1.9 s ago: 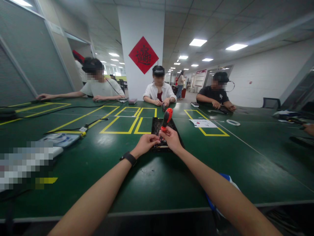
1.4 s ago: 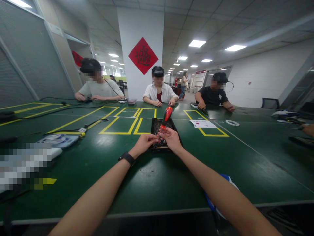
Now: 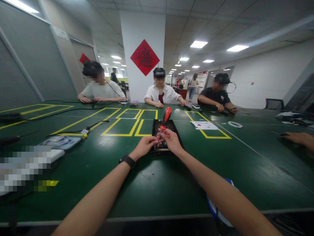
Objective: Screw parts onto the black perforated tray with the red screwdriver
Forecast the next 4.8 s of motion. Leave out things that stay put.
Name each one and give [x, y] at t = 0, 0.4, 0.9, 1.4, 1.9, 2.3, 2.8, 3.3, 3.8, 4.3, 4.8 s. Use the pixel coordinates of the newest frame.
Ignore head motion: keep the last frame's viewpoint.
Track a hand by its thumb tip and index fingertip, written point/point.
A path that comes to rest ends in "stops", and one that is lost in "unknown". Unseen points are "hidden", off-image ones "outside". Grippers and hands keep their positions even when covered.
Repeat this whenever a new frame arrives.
red and black screwdriver: [164, 123] [166, 123] [164, 124] [170, 127] [170, 128] [172, 128] [181, 125] [180, 136] stops
left hand: [159, 142]/[160, 145] [160, 144]/[160, 143] [159, 143]/[161, 144] [159, 143]/[160, 144] [162, 146]/[160, 145] [161, 144]/[161, 145] [154, 136]/[158, 139] [152, 132]/[154, 131] [153, 132]/[154, 133] stops
right hand: [162, 133]/[159, 131] [162, 135]/[163, 134] [161, 136]/[159, 133] [165, 132]/[166, 126] [168, 131]/[169, 129] [170, 130]/[167, 129] [182, 124]/[175, 126] [181, 137]/[184, 139] [163, 141]/[164, 140] [165, 141]/[167, 140] [167, 145]/[165, 144]

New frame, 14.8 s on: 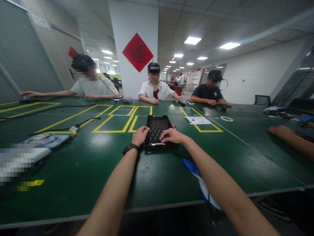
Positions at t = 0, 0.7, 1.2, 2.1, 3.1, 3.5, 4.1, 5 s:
red and black screwdriver: [174, 127] [174, 127] [174, 127] [183, 112] [168, 114] stops
left hand: [149, 129]/[149, 130] [149, 128]/[149, 130] [149, 129]/[149, 130] [164, 129]/[162, 130] [165, 135]/[165, 136] stops
right hand: [163, 142]/[160, 140] [163, 142]/[160, 140] [162, 139]/[160, 137] [179, 118]/[175, 120] [167, 122]/[164, 123] [166, 123]/[164, 124] stops

